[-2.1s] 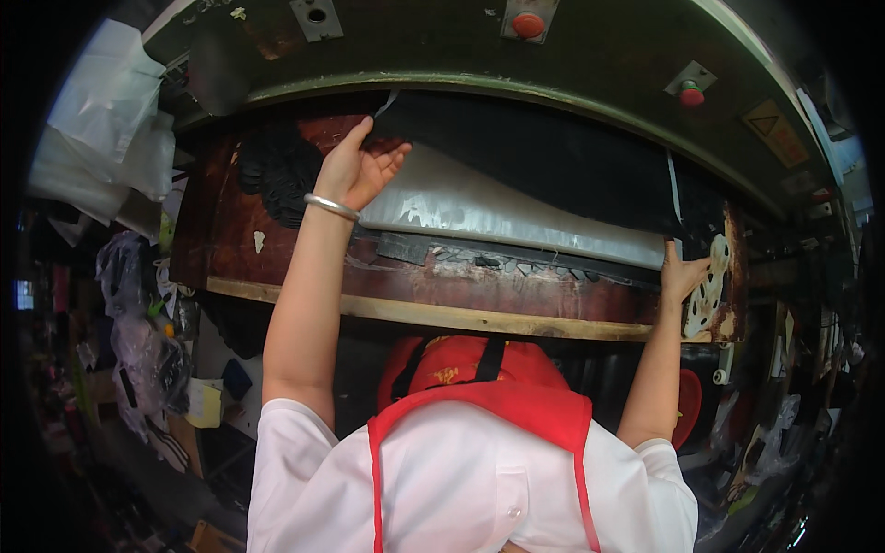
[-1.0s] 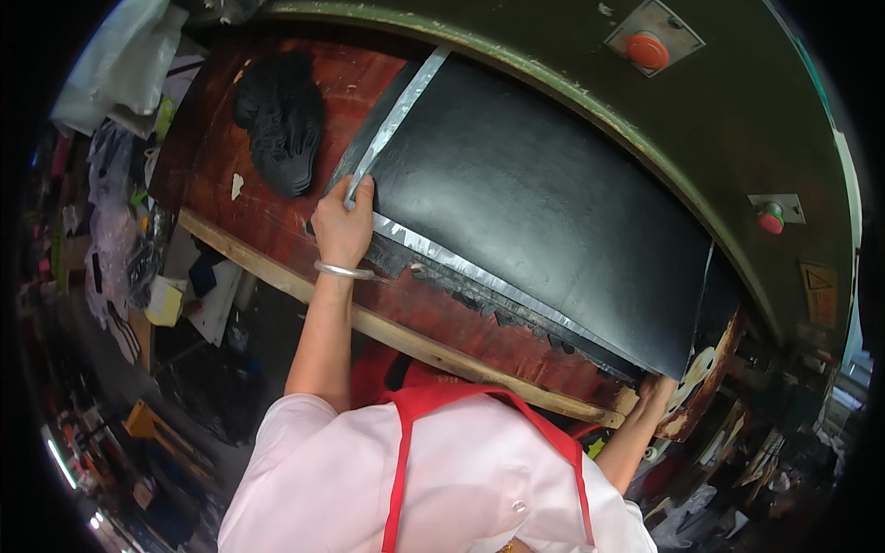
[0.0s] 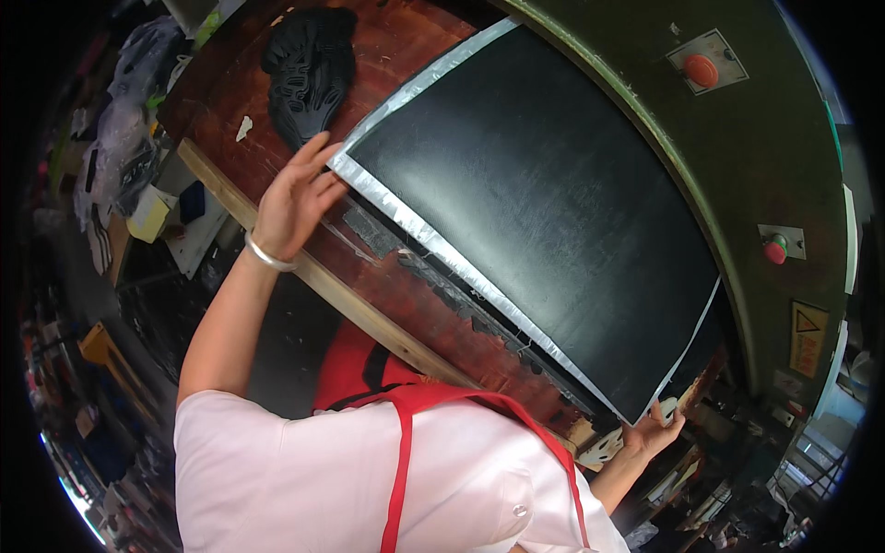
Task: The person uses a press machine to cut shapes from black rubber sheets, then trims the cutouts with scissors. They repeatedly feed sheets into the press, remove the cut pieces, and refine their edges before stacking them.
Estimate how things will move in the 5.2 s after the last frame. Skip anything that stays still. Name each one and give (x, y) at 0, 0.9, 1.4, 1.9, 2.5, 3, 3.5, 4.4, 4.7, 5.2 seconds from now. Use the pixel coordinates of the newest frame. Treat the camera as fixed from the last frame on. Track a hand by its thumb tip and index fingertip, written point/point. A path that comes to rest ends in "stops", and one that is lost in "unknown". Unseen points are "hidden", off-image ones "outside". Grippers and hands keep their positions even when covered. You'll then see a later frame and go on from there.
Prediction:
black rubber sheet: (532, 214) (535, 221) (562, 243) (559, 243) (560, 234) (554, 226) (582, 229) stops
cream sole-shaped cutting die: (615, 442) (615, 442) (629, 435) (631, 440) (624, 436) (634, 449) (505, 142) (558, 88) stops
red-brown wooden sliding press table: (401, 304) (401, 304) (401, 304) (401, 304) (401, 304) (401, 304) (401, 304) (519, 174) (516, 169) (510, 185)
left hand: (314, 169)/(328, 140) (285, 163)/(284, 141) (373, 127)/(361, 118) (353, 115)/(344, 114) (355, 113)/(349, 106) (383, 141)/(375, 142) (399, 164)/(388, 168) (463, 97)/(468, 80) (471, 96)/(466, 95) (451, 127)/(442, 131)
right hand: (678, 411)/(651, 391) (717, 545)/(737, 530) (583, 436)/(608, 446) (591, 448)/(612, 454) (608, 468)/(613, 426) (596, 478)/(607, 449) (445, 210)/(506, 182) (766, 247)/(779, 312) (748, 252)/(769, 311) (592, 277)/(591, 277)

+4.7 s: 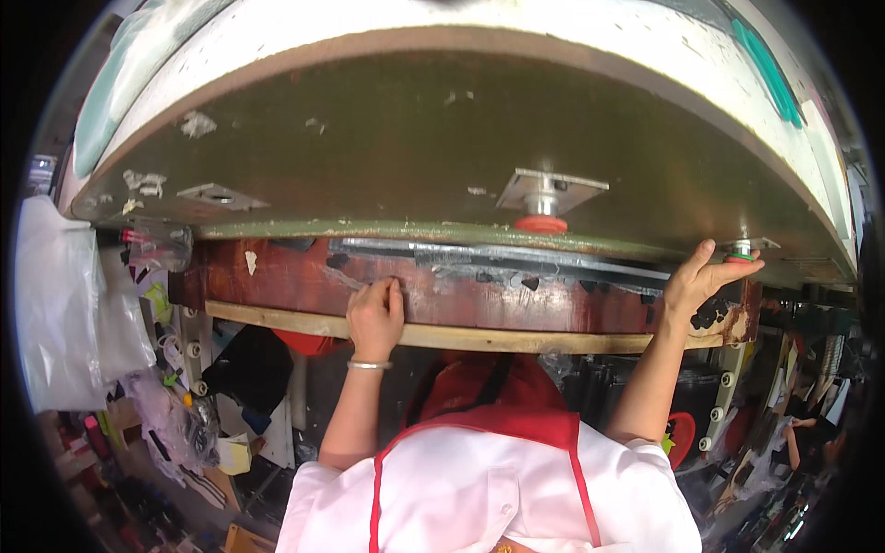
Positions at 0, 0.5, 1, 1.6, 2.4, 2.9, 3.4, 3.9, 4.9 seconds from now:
cream sole-shaped cutting die: (447, 243) (447, 243) (434, 286) (470, 350) (508, 328) (508, 275) (508, 275) (508, 275) (553, 353)
red-brown wooden sliding press table: (470, 304) (477, 303) (456, 447) (456, 447) (456, 447) (476, 381) (480, 332) (485, 329) (483, 454)
left hand: (395, 284)/(392, 284) (401, 317)/(397, 322) (393, 346)/(392, 335) (444, 389)/(446, 398) (423, 390)/(416, 394) (408, 336)/(404, 339) (426, 328)/(421, 328) (427, 346)/(420, 352) (500, 426)/(492, 416)
right hand: (704, 241)/(755, 266) (581, 343)/(581, 342) (424, 347)/(450, 289) (479, 420)/(509, 337) (482, 394)/(527, 356) (579, 357)/(615, 330) (689, 245)/(755, 273) (568, 366)/(567, 364) (554, 439)/(584, 362)

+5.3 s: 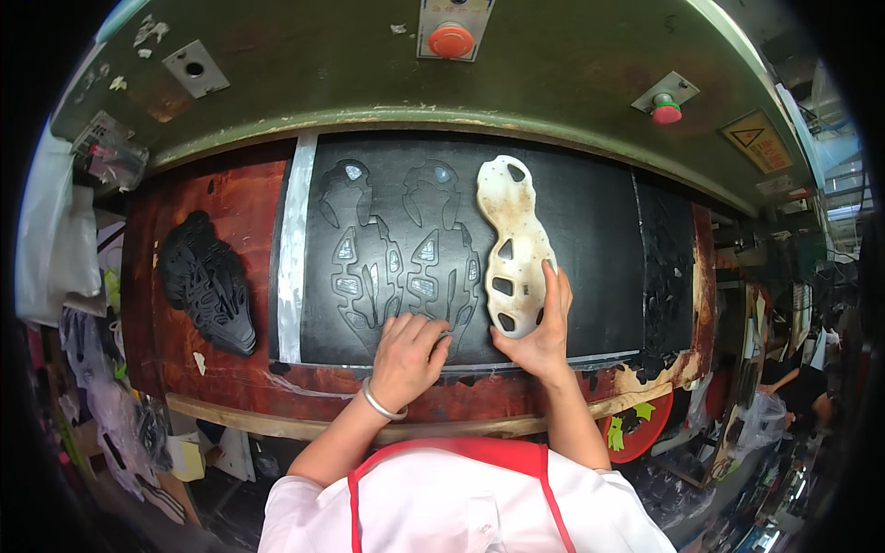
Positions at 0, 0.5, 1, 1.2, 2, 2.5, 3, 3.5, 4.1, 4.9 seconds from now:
cream sole-shaped cutting die: (514, 246) (497, 201) (497, 201) (497, 201) (498, 220) (532, 240) (631, 287) (591, 251) (576, 192) (576, 192)
red-brown wooden sliding press table: (449, 401) (442, 329) (448, 251) (451, 241) (443, 373) (505, 396) (505, 396) (500, 377) (500, 235) (561, 253)
left hand: (444, 341)/(444, 329) (401, 309)/(405, 301) (399, 236)/(398, 233) (397, 236)/(395, 234) (409, 301)/(410, 294) (409, 322)/(410, 314) (428, 336)/(434, 330) (433, 314)/(439, 307) (410, 264)/(410, 258) (402, 258)/(399, 261)
right hand: (500, 328)/(546, 260) (598, 194)/(636, 176) (610, 123)/(679, 137) (562, 207)/(596, 198) (480, 286)/(527, 218) (539, 307)/(569, 250) (597, 347)/(644, 312) (597, 286)/(629, 267) (643, 115)/(698, 129) (697, 217)/(708, 215)

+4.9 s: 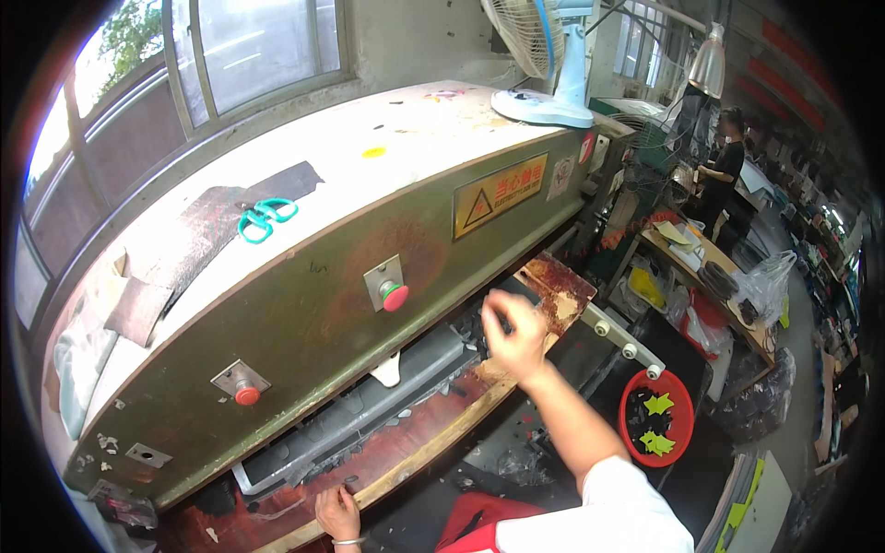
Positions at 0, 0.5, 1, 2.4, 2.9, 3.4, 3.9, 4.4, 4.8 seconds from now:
black rubber sheet: (359, 408) (359, 408) (359, 408) (359, 408) (359, 408) (359, 408) (384, 448) (394, 466) (418, 484)
cream sole-shaped cutting die: (387, 369) (387, 369) (387, 369) (387, 369) (387, 369) (387, 369) (449, 417) (590, 367) (591, 387)
red-brown wooden sliding press table: (401, 442) (451, 417) (451, 417) (451, 417) (425, 488) (426, 530) (476, 549) stops
light blue desk fan: (553, 62) (552, 52) (537, 52) (520, 46) (496, 94) hidden hidden hidden hidden
left hand: (341, 490)/(342, 493) (352, 522)/(350, 525) (362, 544)/(358, 547) (362, 535)/(362, 540) (376, 537)/(376, 542) outside outside outside (465, 516)/(463, 510)
right hand: (487, 312)/(493, 301) (543, 106)/(585, 104) (521, 105)/(547, 88) (539, 123)/(557, 100) (508, 483)/(495, 455) (492, 456)/(499, 420) (465, 463)/(470, 403) (592, 413)/(606, 364) (548, 499)/(537, 492)

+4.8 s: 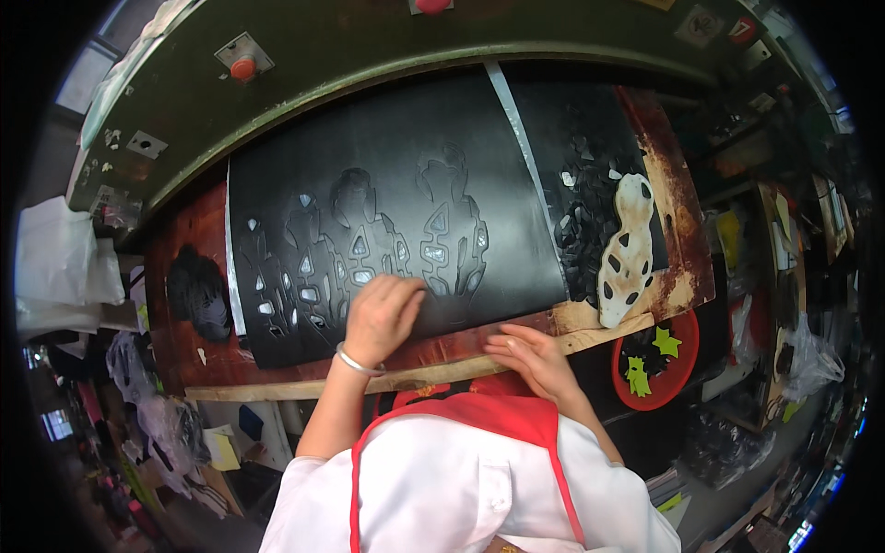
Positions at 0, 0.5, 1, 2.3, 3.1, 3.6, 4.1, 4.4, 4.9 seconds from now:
black rubber sheet: (387, 221) (387, 221) (372, 232) (376, 222) (337, 234) (334, 242) (331, 246) (362, 239) (317, 248)
bunch of black rubber cutouts: (451, 232) (455, 230) (451, 214) (283, 167) (319, 278) (244, 250) (270, 276) (158, 227) (77, 272)
left hand: (415, 294)/(417, 284) (463, 313)/(467, 271) (463, 277)/(464, 264) (199, 125)/(219, 128) (351, 342)/(346, 307) (190, 242)/(200, 226) (288, 336)/(291, 320) (107, 238)/(115, 224) (48, 269)/(49, 259)
right hand: (512, 339)/(507, 325) (481, 296)/(458, 288) (492, 281)/(467, 287) (446, 297)/(424, 298) (373, 325)/(357, 313) (369, 335)/(361, 325) (307, 339)/(293, 333) (297, 317)/(298, 323) (352, 354)/(351, 334)

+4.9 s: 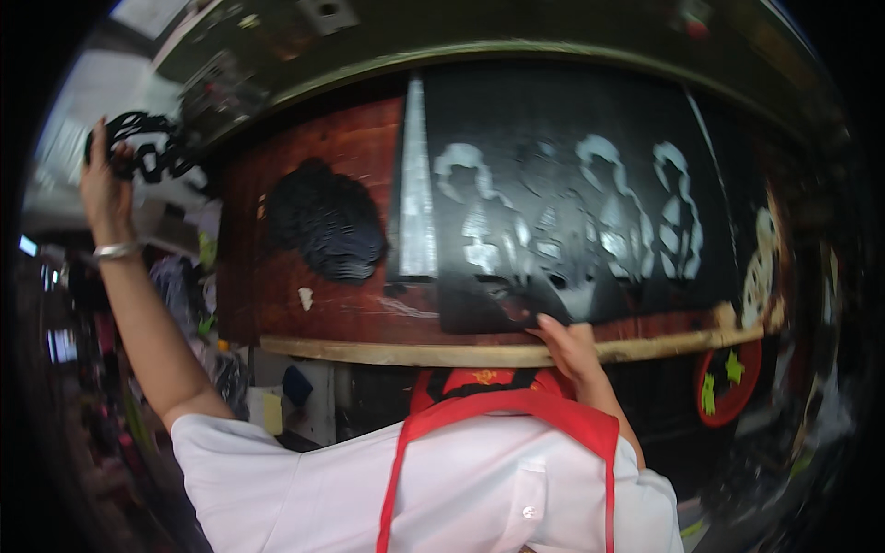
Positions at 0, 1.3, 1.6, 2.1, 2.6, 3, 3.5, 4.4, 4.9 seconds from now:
black rubber sheet: (567, 194) (591, 188) (623, 172) (613, 178) (623, 182) (624, 191) (614, 190) (592, 187) (596, 193)
bunch of black rubber cutouts: (145, 148) (331, 215) stops
black rubber cutout: (553, 228) (570, 223) (560, 195) (558, 198) (556, 183) (546, 178) (565, 207) (525, 251) (533, 244)
left hand: (102, 131)/(108, 121) (585, 306)/(572, 287) (589, 235)/(557, 265) (576, 230)/(567, 263) (562, 205)/(571, 247) (535, 184)/(564, 218) (557, 251)/(546, 264) (534, 293)/(533, 273) (559, 276)/(546, 280)
right hand: (540, 319)/(536, 297) (602, 288)/(584, 272) (592, 262)/(572, 245) (595, 252)/(571, 242) (616, 245)/(598, 231) (630, 264)/(611, 252) (617, 283)/(594, 258) (580, 305)/(561, 282) (547, 315)/(551, 284)

